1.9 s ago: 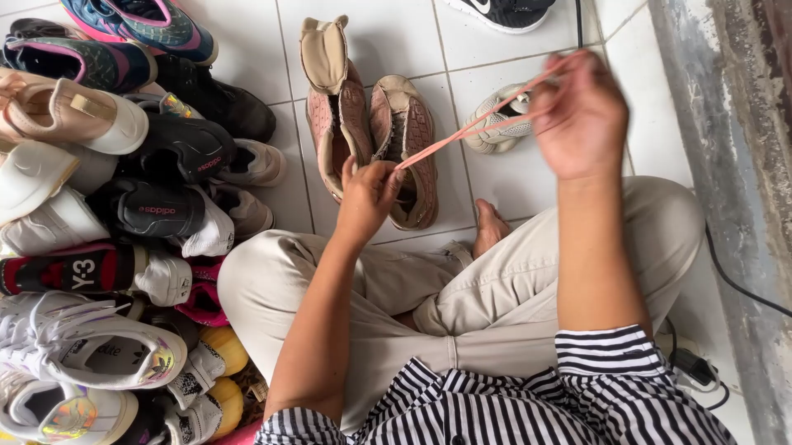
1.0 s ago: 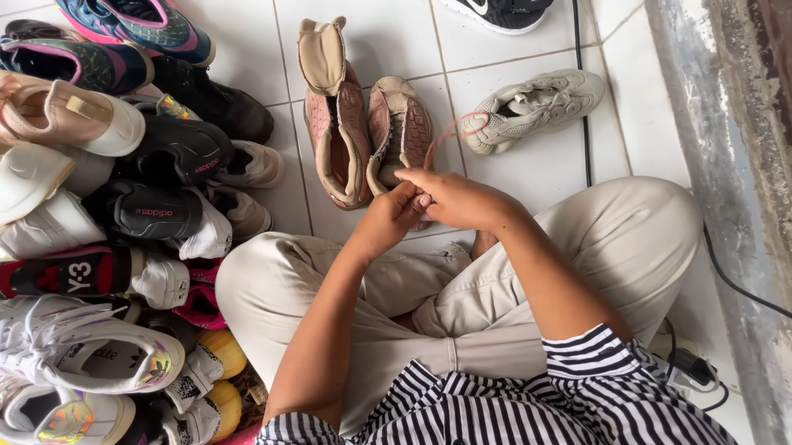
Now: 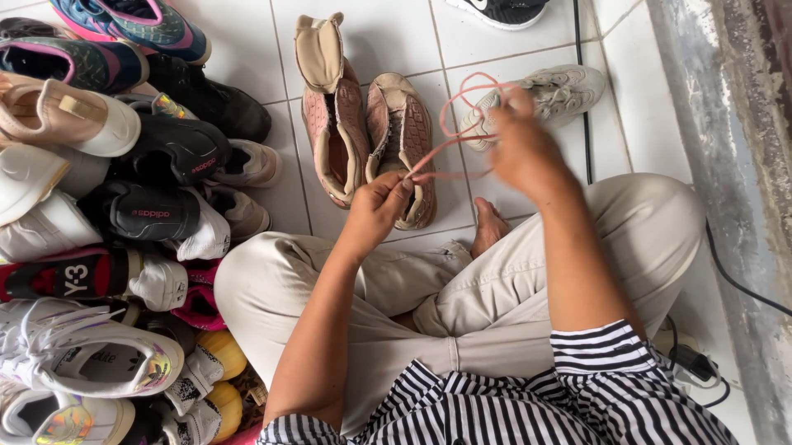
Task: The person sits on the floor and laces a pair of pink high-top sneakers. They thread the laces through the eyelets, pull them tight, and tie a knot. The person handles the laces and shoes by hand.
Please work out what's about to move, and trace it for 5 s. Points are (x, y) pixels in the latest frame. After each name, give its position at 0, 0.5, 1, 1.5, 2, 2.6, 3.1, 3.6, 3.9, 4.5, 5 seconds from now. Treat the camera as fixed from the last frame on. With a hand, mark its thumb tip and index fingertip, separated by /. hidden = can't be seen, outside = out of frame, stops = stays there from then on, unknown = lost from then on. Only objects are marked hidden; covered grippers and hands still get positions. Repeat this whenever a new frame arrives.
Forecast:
pink shoelace: (460, 133) (448, 139) (476, 123) (526, 108) (491, 173) (504, 114) stops
pink high-top sneaker with tongue tucked in: (401, 143) (401, 143) (401, 143) (401, 143) (401, 143) (401, 143) (395, 153) (391, 193) (392, 191) (407, 179) (414, 178)
pink high-top sneaker with tongue pulled out: (333, 119) (333, 119) (333, 119) (333, 119) (333, 119) (333, 119) (328, 119) (317, 101) stops
left hand: (409, 182)/(419, 199) (404, 185)/(410, 187) (397, 182)/(394, 183) (357, 171)/(356, 172) (408, 191)/(407, 186) (369, 181)/(363, 155) (350, 181)/(358, 153) (339, 163)/(338, 149) (387, 184)/(363, 164) (384, 174)/(390, 149) (398, 181)/(411, 150)
right hand: (499, 149)/(489, 118) (462, 143)/(458, 138) (567, 77)/(563, 74) (727, 65)/(717, 49) (413, 182)/(410, 181) (437, 142)/(432, 129) (403, 178)/(419, 158) (424, 215)/(425, 198) (397, 207)/(419, 184) (453, 183)/(442, 168) (438, 138)/(435, 136)

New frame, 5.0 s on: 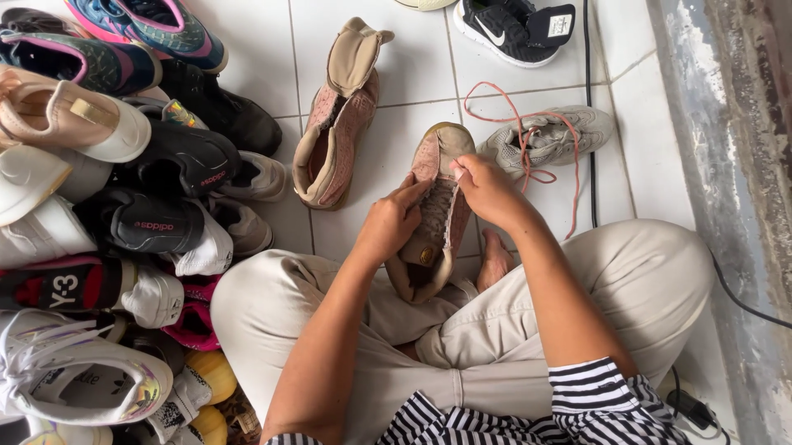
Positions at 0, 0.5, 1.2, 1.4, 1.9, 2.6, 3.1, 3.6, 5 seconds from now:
pink shoelace: (523, 146) (523, 146) (522, 148) (522, 148) (523, 152) (523, 153) (524, 154) (524, 153) (434, 156)
pink high-top sneaker with tongue tucked in: (434, 210) (434, 210) (434, 212) (434, 211) (432, 212) (429, 212) (429, 214) (426, 214) (414, 208)
left hand: (412, 208)/(428, 178) (413, 215)/(427, 184) (413, 209)/(427, 178) (414, 208)/(427, 177) (413, 210)/(423, 179) (408, 207)/(419, 182) (411, 205)/(422, 181) (411, 202)/(420, 180) (304, 177)/(307, 152)
right hand: (455, 169)/(452, 166) (444, 176)/(438, 173) (446, 180)/(445, 180) (454, 176)/(454, 175) (448, 175)/(443, 179) (436, 173)/(434, 183) (435, 190)/(433, 178) (427, 185)/(434, 190) (452, 191)/(458, 175)

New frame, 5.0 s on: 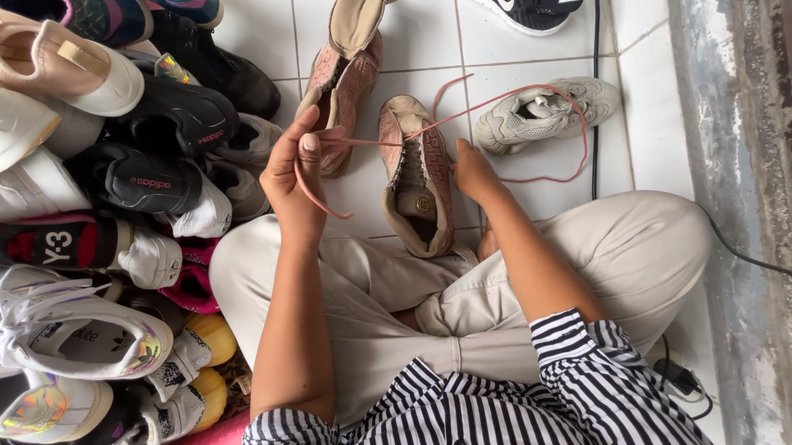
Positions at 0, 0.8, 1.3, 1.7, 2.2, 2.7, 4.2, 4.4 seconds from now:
pink shoelace: (443, 121) (467, 121) (458, 118) (463, 123) (466, 115) (483, 105) (472, 134) (473, 134)
pink high-top sneaker with tongue tucked in: (416, 176) (416, 176) (416, 176) (416, 176) (416, 175) (419, 176) (435, 176) (438, 178)
left hand: (310, 137)/(313, 111) (396, 189)/(424, 145) (418, 163)/(422, 164) (413, 154)/(414, 155) (425, 163)/(403, 149) (400, 172)/(413, 151) (463, 213)/(468, 188) (466, 218)/(473, 193)
right hand: (455, 165)/(461, 149) (460, 160)/(451, 163) (486, 120)/(496, 107) (410, 171)/(411, 171) (447, 127)/(448, 123) (557, 79)/(566, 77) (461, 140)/(460, 143) (467, 142)/(468, 144)

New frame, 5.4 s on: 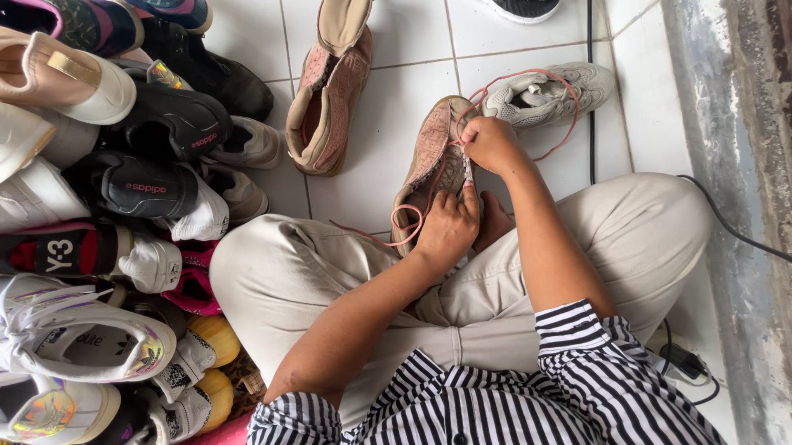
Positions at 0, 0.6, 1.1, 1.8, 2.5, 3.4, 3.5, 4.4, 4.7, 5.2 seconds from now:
pink shoelace: (463, 124) (464, 127) (467, 123) (468, 119) (448, 176) (421, 179) (406, 182) (408, 207) (463, 154) (435, 165)
pink high-top sneaker with tongue tucked in: (433, 171) (433, 171) (435, 168) (431, 169) (424, 176) (431, 173) (433, 174) (424, 166) (406, 171) (409, 170)
left hand: (463, 213)/(469, 185) (461, 212)/(467, 182) (445, 170)/(450, 162) (454, 164)/(454, 168) (448, 299)/(454, 297) (381, 222)/(382, 222) (354, 181)/(370, 199) (381, 193)/(380, 181) (364, 198)/(362, 168) (449, 213)/(430, 177)
right hand: (469, 145)/(466, 143) (452, 164)/(470, 145) (462, 161)/(467, 142) (456, 159)/(463, 142) (450, 173)/(441, 169) (412, 180)/(404, 183) (412, 177)/(407, 183) (378, 243)/(369, 236) (520, 98)/(506, 112) (425, 156)/(427, 149)

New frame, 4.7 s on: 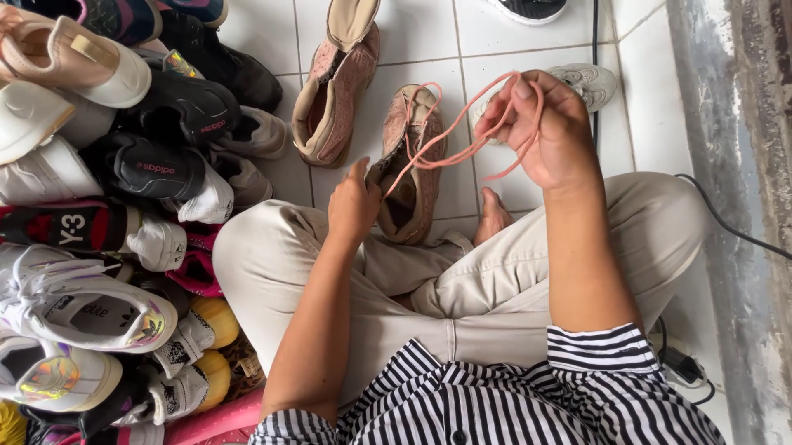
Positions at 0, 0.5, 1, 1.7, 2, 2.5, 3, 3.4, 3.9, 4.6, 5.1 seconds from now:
pink shoelace: (460, 142) (434, 155) (428, 152) (444, 145) (397, 138) (380, 156) (379, 164) (371, 148) (374, 158) stops
left hand: (366, 189)/(366, 160) (447, 203)/(430, 167) (404, 185)/(408, 186) (397, 208)/(402, 213) (280, 177)/(291, 190) (356, 159)/(370, 156) (331, 155)/(348, 140) (371, 163)/(377, 146) (344, 158)/(357, 145) (335, 159)/(347, 146) (332, 161)/(344, 147)
right hand: (517, 87)/(504, 101) (424, 145)/(427, 139) (440, 132)/(438, 128) (512, 109)/(493, 96) (518, 113)/(497, 103) (414, 178)/(411, 168) (393, 200)/(392, 187) (385, 195)/(393, 175) (405, 193)/(393, 177) (388, 207)/(383, 191) (389, 190)/(384, 194)

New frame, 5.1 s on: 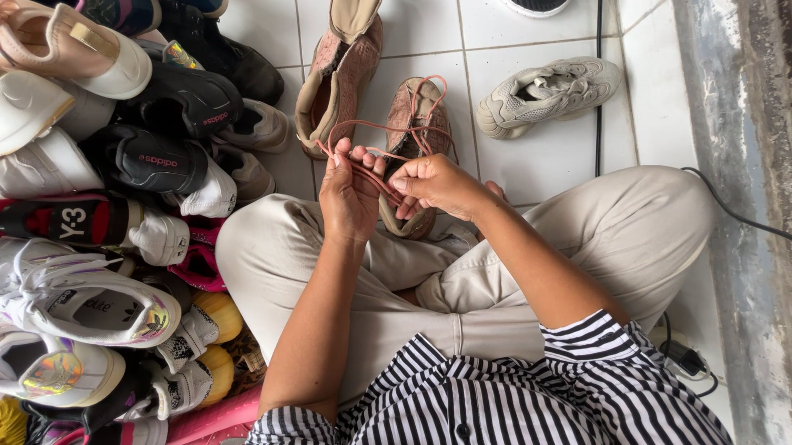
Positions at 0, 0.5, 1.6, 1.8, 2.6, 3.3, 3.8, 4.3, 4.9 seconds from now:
pink shoelace: (376, 155) (378, 163) (501, 253) (498, 210) (463, 193) (409, 115) (494, 103) (479, 118) (482, 134)
left hand: (334, 155)/(347, 141) (314, 152)/(322, 149) (526, 337)/(529, 322) (468, 268)/(491, 237) (420, 242)/(424, 196) (305, 154)/(289, 130) (332, 158)/(337, 148) (361, 163)/(358, 140) (341, 155)/(340, 148)
right hand: (393, 185)/(387, 189) (427, 198)/(420, 200) (532, 134)/(521, 139) (565, 115)/(549, 115) (605, 112)/(585, 93) (586, 69)/(596, 59) (698, 59)/(719, 39) (628, 45)/(627, 27) (682, 51)/(696, 38)

